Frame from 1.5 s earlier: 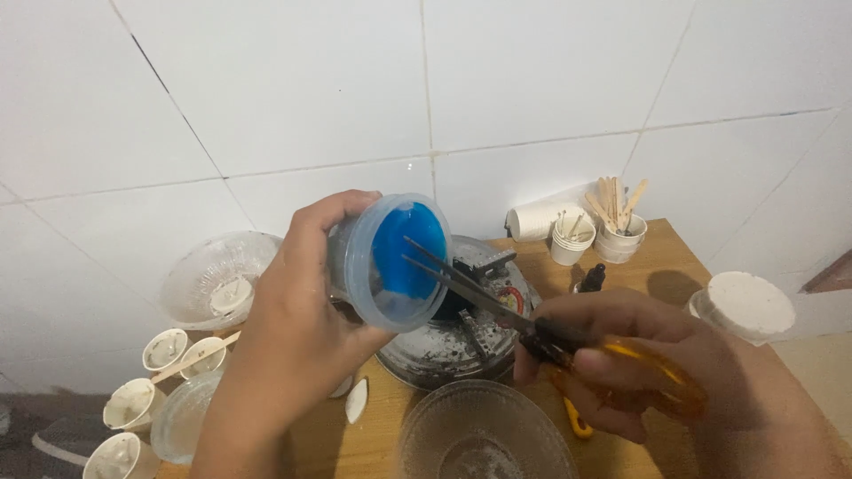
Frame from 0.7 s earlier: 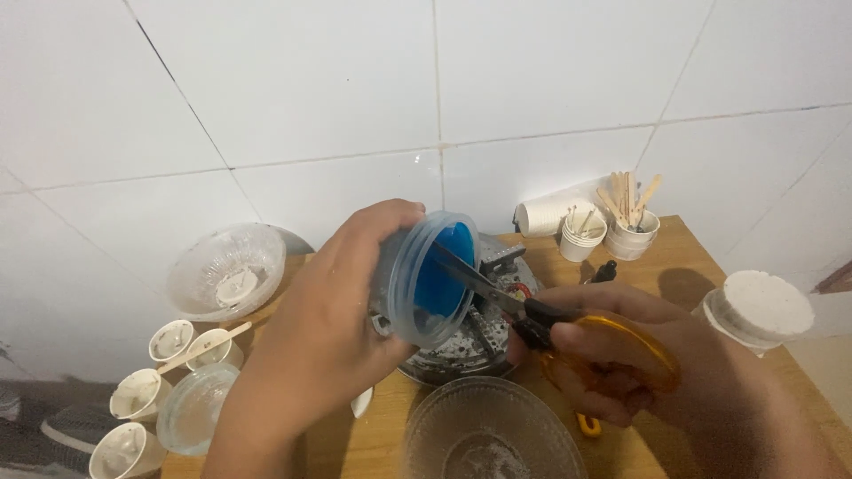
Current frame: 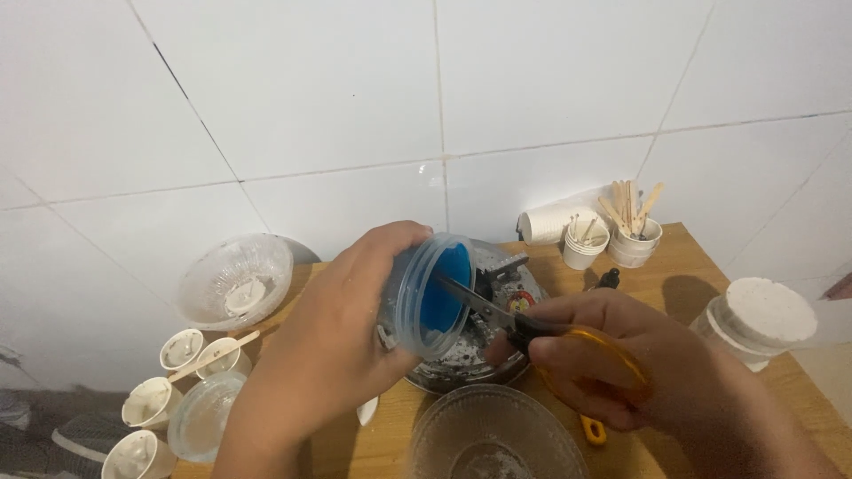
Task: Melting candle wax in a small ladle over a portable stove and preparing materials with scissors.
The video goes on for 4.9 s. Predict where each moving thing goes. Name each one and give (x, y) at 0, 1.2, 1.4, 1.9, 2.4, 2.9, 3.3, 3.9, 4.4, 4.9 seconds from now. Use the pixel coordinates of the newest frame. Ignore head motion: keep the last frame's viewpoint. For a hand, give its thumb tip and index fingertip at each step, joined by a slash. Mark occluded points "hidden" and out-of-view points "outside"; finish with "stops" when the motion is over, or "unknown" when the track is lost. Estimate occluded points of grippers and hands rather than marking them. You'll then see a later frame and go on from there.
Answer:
clear plastic tub of blue wax: (430, 295) (397, 266) (400, 266) (418, 272) (418, 266) (591, 322) (661, 339) (670, 327) (661, 316) (659, 312)
orange-handled scissors: (535, 333) (586, 352) (578, 361) (569, 368) (604, 353) outside outside outside outside (851, 266)
small piece of blue wax: hidden hidden hidden hidden hidden (674, 130) (765, 136) (748, 166) (740, 173) (734, 173)
left hand: (423, 342)/(427, 235) (411, 323)/(375, 211) (407, 318)/(379, 216) (415, 318)/(394, 220) (419, 330)/(385, 206) (658, 393)/(602, 272) (715, 390)/(653, 329) (702, 364)/(665, 362) (671, 349)/(645, 346) (696, 348)/(641, 344)
right hand: (532, 344)/(489, 371) (580, 395)/(556, 371) (581, 405)/(553, 382) (571, 405)/(546, 389) (608, 401)/(567, 368) (844, 307)/(794, 272) outside/(846, 278) (844, 290)/(815, 302) (834, 288)/(818, 306) (830, 291)/(811, 300)

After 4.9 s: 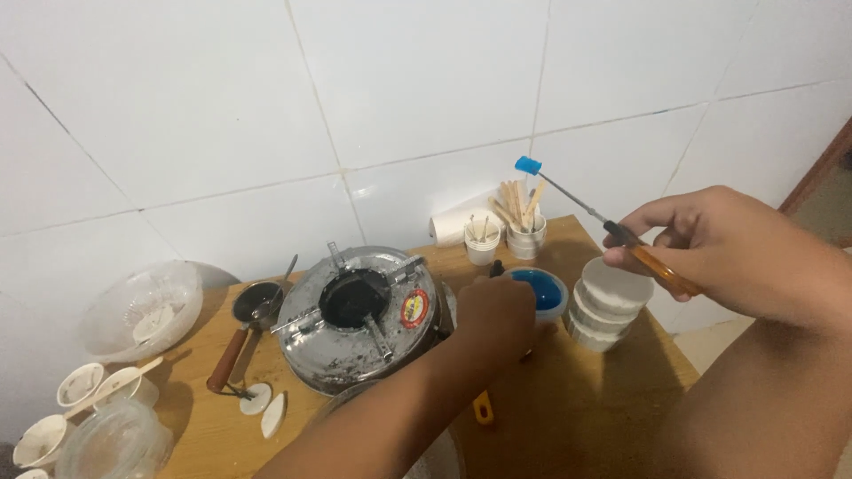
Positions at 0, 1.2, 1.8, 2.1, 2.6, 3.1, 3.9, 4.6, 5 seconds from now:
orange-handled scissors: (618, 234) (610, 232) (578, 228) (492, 221) (353, 292) (332, 315) (265, 345) (293, 379) (311, 391)
small piece of blue wax: (528, 165) (528, 167) (504, 153) (434, 126) (322, 197) (331, 223) (330, 264) (391, 300) (418, 319)
white lighter: (493, 334) (493, 334) (493, 334) (493, 334) (493, 334) (493, 334) (482, 323) (483, 317) (467, 316)
left hand: (555, 323)/(514, 325) (546, 368)/(543, 371) (567, 322)/(541, 319) (455, 312)/(472, 282) (358, 381)/(342, 336) (338, 398)/(346, 380) (212, 393)/(222, 395) (210, 402)/(227, 430) (224, 420)/(242, 437)
right hand: (600, 256)/(601, 267) (586, 250)/(599, 272) (552, 240)/(579, 265) (471, 244)/(479, 258) (322, 324)/(330, 299) (319, 351)/(305, 332) (469, 325)/(478, 332) (466, 328)/(490, 334) (478, 304)/(448, 332)

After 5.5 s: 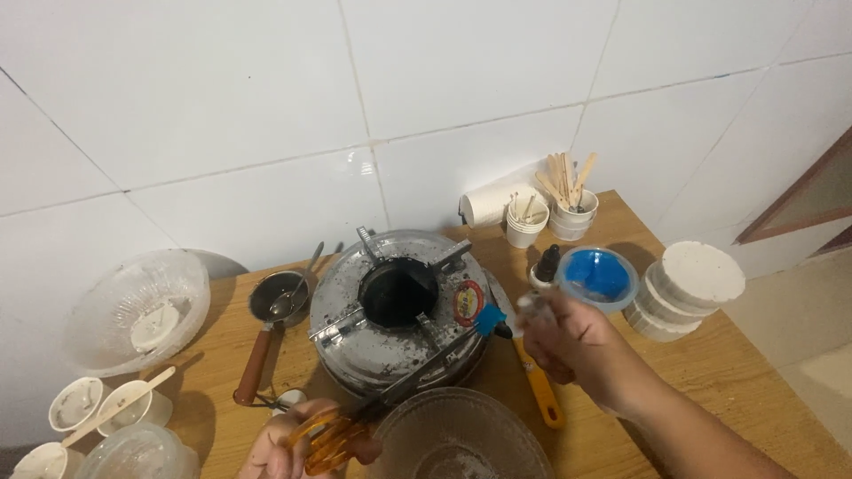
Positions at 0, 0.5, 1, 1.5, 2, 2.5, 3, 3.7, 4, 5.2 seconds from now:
orange-handled scissors: (373, 406) (384, 417) (376, 413) (378, 414) (380, 414) (381, 412) (380, 410) (379, 411) (378, 414) (334, 325)
small piece of blue wax: (490, 319) (501, 330) (492, 324) (496, 326) (496, 326) (496, 326) (496, 325) (496, 323) (494, 326) (391, 303)
white lighter: (535, 315) (546, 344) (536, 321) (545, 343) (546, 342) (544, 339) (542, 346) (542, 351) (539, 355) (548, 338)
left hand: (277, 452)/(303, 467) (302, 454)/(326, 462) (292, 453)/(317, 461) (293, 453)/(320, 462) (294, 455)/(315, 467) (294, 453)/(320, 458) (289, 455)/(309, 466) (285, 450)/(314, 462) (287, 455)/(320, 449) (311, 334)/(311, 349)
right hand: (531, 321)/(516, 322) (538, 315)/(554, 356) (527, 324)/(520, 321) (545, 317)/(522, 356) (536, 316)/(551, 358) (535, 310)/(547, 361) (527, 311)/(527, 335) (527, 319)/(530, 341) (514, 328)/(523, 342) (558, 345)/(554, 363)

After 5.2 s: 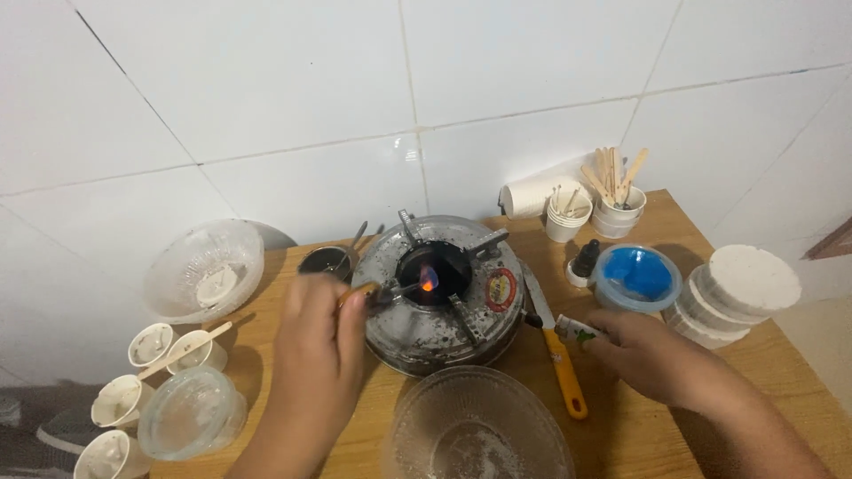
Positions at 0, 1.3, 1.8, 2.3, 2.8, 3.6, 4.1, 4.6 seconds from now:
orange-handled scissors: (375, 294) (356, 312) (455, 362) (546, 252) (456, 249) (446, 259) (442, 254) (453, 243)
white lighter: (579, 333) (589, 337) (596, 355) (604, 372) stops
left hand: (355, 300)/(353, 314) (311, 352)/(312, 347) (464, 396)/(462, 443) (350, 357)/(313, 315) (317, 327)/(296, 299) stops
right hand: (588, 338)/(582, 356) (585, 350)/(599, 354) (512, 404)/(513, 373) (574, 258)/(593, 303) (480, 234)/(465, 229) (467, 248)/(463, 239) (466, 246)/(463, 244) (480, 233)/(483, 239)

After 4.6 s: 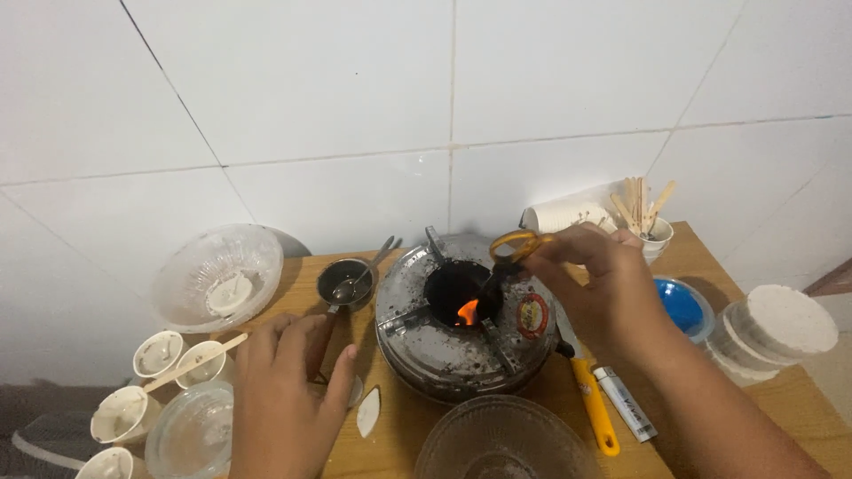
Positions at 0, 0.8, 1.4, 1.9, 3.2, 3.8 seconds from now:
orange-handled scissors: (501, 271) (623, 295) (586, 361) (579, 367) hidden hidden
left hand: (350, 354)/(323, 318) (376, 361)/(237, 311) (401, 372)/(290, 301) (375, 360)/(333, 316) (368, 346)/(358, 312) (344, 360)/(317, 334)
right hand: (531, 263)/(533, 269) (669, 309)/(661, 306) (625, 382)/(600, 373) (581, 382)/(577, 363) (572, 366)/(561, 331) (568, 370)/(559, 332)

